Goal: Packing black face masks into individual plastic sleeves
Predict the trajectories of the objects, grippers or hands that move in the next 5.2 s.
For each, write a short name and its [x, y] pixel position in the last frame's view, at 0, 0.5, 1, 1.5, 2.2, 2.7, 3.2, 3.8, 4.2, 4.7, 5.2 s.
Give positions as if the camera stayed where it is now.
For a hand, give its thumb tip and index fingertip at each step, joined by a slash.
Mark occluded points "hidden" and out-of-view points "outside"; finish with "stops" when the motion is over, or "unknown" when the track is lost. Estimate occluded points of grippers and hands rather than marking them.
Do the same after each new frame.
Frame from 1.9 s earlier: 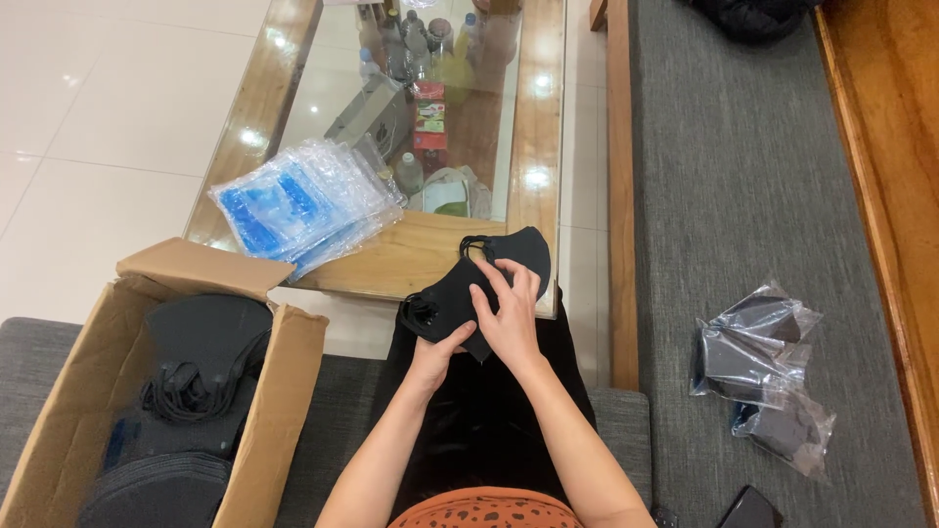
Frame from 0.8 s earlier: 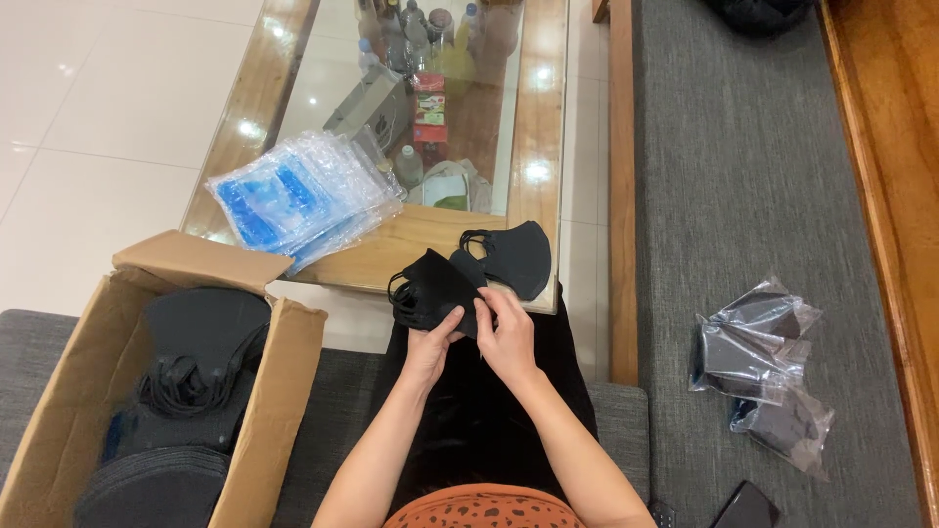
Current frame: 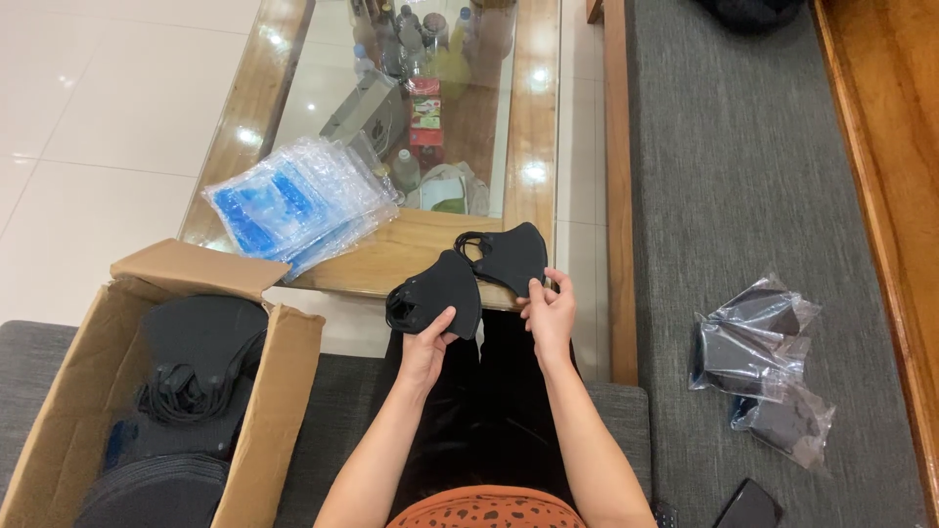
black face mask: hidden hidden hidden hidden [446, 304] [436, 294] [497, 258] [510, 258] stops
left hand: [451, 311]/[427, 286] [453, 311]/[429, 286] [458, 311]/[436, 288] [467, 316]/[444, 293] [472, 317]/[450, 297] [464, 315]/[444, 293] [451, 310]/[427, 286] [449, 310]/[424, 285] [451, 313]/[438, 289] [456, 315]/[441, 289] [463, 319]/[451, 297]
right hand: [533, 282]/[542, 276] [523, 286]/[532, 270] [505, 282]/[515, 265] [473, 297]/[491, 261] [471, 288]/[474, 283] [474, 304]/[471, 295] [518, 283]/[516, 277] [534, 276]/[545, 268] [526, 278]/[540, 261] [526, 275]/[541, 256] [477, 305]/[488, 273]

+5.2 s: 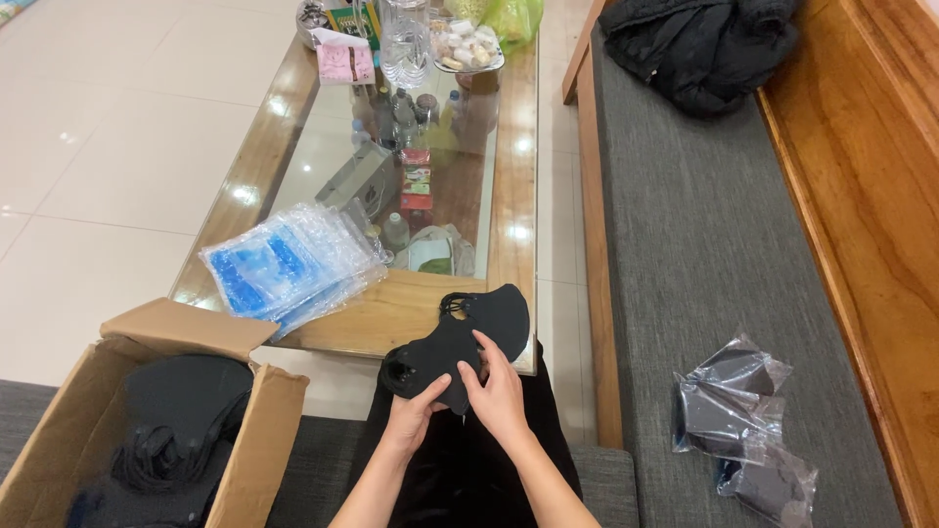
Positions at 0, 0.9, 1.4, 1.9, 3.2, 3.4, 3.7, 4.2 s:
stack of black face masks: [433, 364] [430, 369] [424, 363] [419, 356] [423, 382] [435, 378] [436, 382] [419, 363]
black face mask: hidden [431, 365] [423, 355] [485, 317] [498, 314] stops
black face mask: hidden hidden hidden hidden hidden hidden [438, 379] [420, 358]
left hand: [448, 379]/[437, 357] [452, 383]/[444, 364] [447, 378]/[435, 357] [439, 369]/[416, 348] [440, 393]/[411, 373] [459, 395]/[438, 378] [465, 399]/[440, 380] [445, 377]/[430, 366]
right hand: [461, 365]/[473, 333] [455, 343]/[461, 339] [459, 366]/[462, 356] [504, 341]/[504, 340] [464, 376]/[479, 344] [456, 366]/[471, 326] [468, 354]/[467, 333] [455, 372]/[455, 365]

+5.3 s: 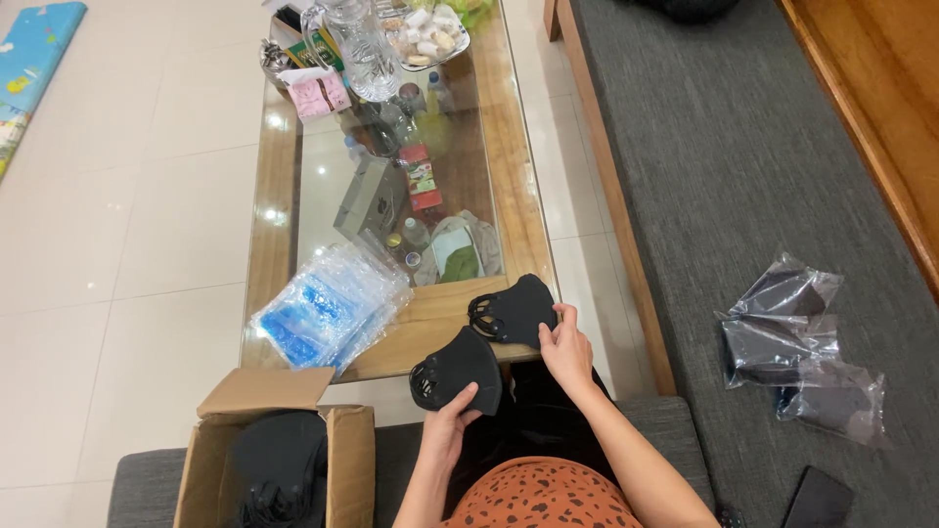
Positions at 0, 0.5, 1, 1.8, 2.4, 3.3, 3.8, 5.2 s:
stack of black face masks: [459, 373] [470, 368] [471, 380] [451, 368] [440, 370] [451, 367] [456, 366] [454, 374]
black face mask: hidden hidden [470, 377] [447, 366] [502, 307] [518, 312] stops
left hand: [473, 387]/[460, 367] [486, 383]/[473, 360] [493, 390]/[476, 366] [476, 379]/[464, 361] [457, 382]/[442, 368] [469, 383]/[460, 369] [474, 376]/[464, 356] [477, 377]/[468, 362]
right hand: [544, 326]/[555, 310] [497, 362]/[498, 329] [490, 351]/[484, 324] [485, 375]/[484, 360] [529, 323]/[533, 316] [542, 329]/[549, 307] [484, 354]/[494, 317] [486, 362]/[485, 351]

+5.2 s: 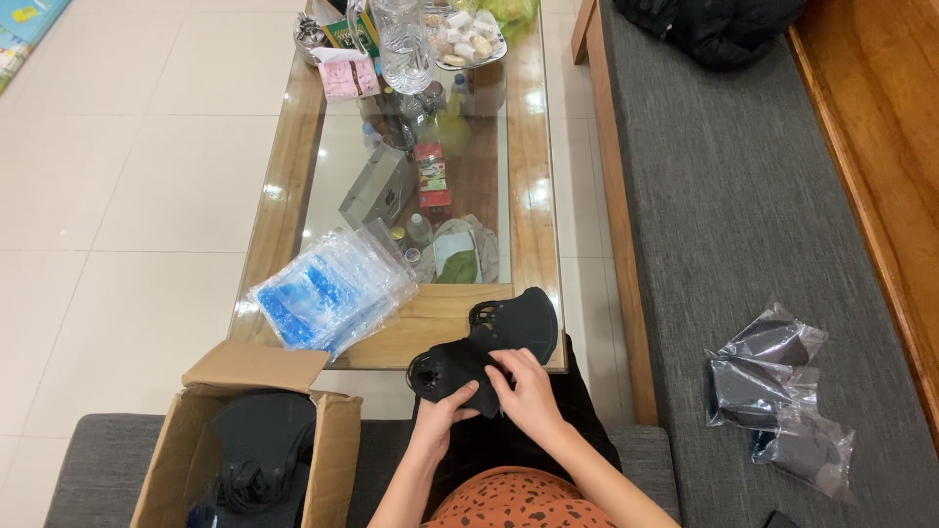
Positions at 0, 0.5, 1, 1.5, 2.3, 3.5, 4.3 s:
stack of black face masks: [453, 375] [452, 368] [424, 362] [434, 363] [440, 364] [461, 370] [469, 383]
black face mask: [455, 371] [455, 359] [509, 317] [522, 322] stops
left hand: [476, 382]/[467, 366] [478, 385]/[466, 363] [442, 376]/[428, 362] [449, 380]/[435, 363] [456, 383]/[448, 371] [478, 382]/[470, 363] [487, 395]/[478, 377]
right hand: [489, 368]/[488, 357] [492, 367]/[493, 356] [531, 333]/[538, 329] [546, 334]/[550, 323] [543, 337]/[553, 314] [490, 360]/[491, 326] [494, 349]/[489, 349]

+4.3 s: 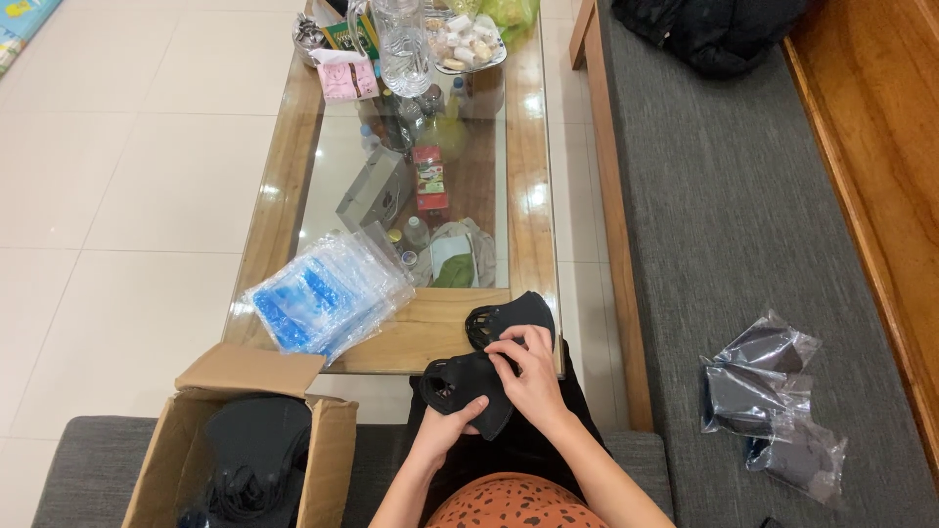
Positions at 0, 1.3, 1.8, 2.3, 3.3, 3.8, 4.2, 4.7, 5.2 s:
stack of black face masks: [467, 387] [416, 362] [425, 363] [433, 364] [469, 381] [456, 381] [447, 371] [447, 368] [415, 363]
black face mask: [468, 384] [511, 320] [517, 326] [515, 325] [520, 322] [520, 322] [520, 322] [520, 322] hidden
black face mask: hidden hidden hidden hidden hidden [457, 377] [444, 373] [444, 372] [507, 319]
left hand: [484, 399]/[476, 382] [436, 380]/[431, 372] [445, 382]/[436, 376] [453, 382]/[445, 369] [486, 401]/[475, 380] [477, 393]/[468, 378] [470, 384]/[461, 372] [471, 380]/[461, 365] [433, 375]/[418, 365]
right hand: [493, 354]/[487, 354] [534, 337]/[538, 330] [541, 341]/[550, 328] [539, 341]/[543, 322] [494, 355]/[489, 329] [488, 362]/[486, 344] [481, 377]/[478, 366] [483, 376]/[477, 364] [532, 337]/[537, 327]

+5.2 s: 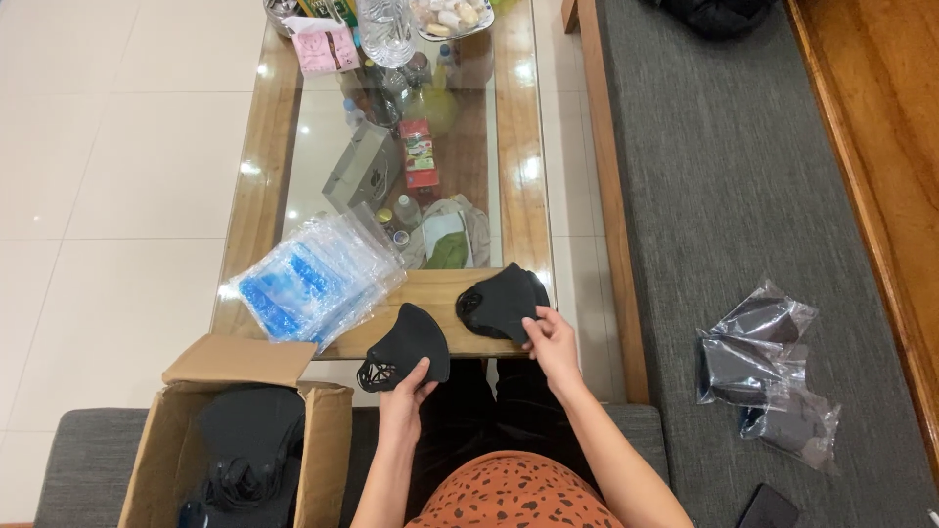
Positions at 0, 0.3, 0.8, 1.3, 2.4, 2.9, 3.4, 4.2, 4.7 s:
stack of black face masks: [408, 349] [415, 351] [422, 351] [439, 353] [463, 373] [444, 363] [440, 361] [414, 349] [422, 349]
black face mask: hidden hidden hidden hidden [465, 370] [446, 359] [439, 354] [508, 306] [507, 306]
left hand: [426, 361]/[412, 351] [433, 363]/[417, 349] [439, 365]/[419, 348] [453, 365]/[440, 350] [482, 387]/[471, 371] [467, 371]/[459, 359] [466, 373]/[452, 353] [433, 364]/[415, 351] [440, 362]/[417, 345]
right hand: [526, 319]/[531, 309] [538, 319]/[541, 307] [526, 324]/[535, 300] [517, 322]/[523, 301] [490, 338]/[484, 331] [478, 356]/[480, 345] [477, 358]/[475, 344] [533, 320]/[537, 309] [533, 325]/[539, 306]

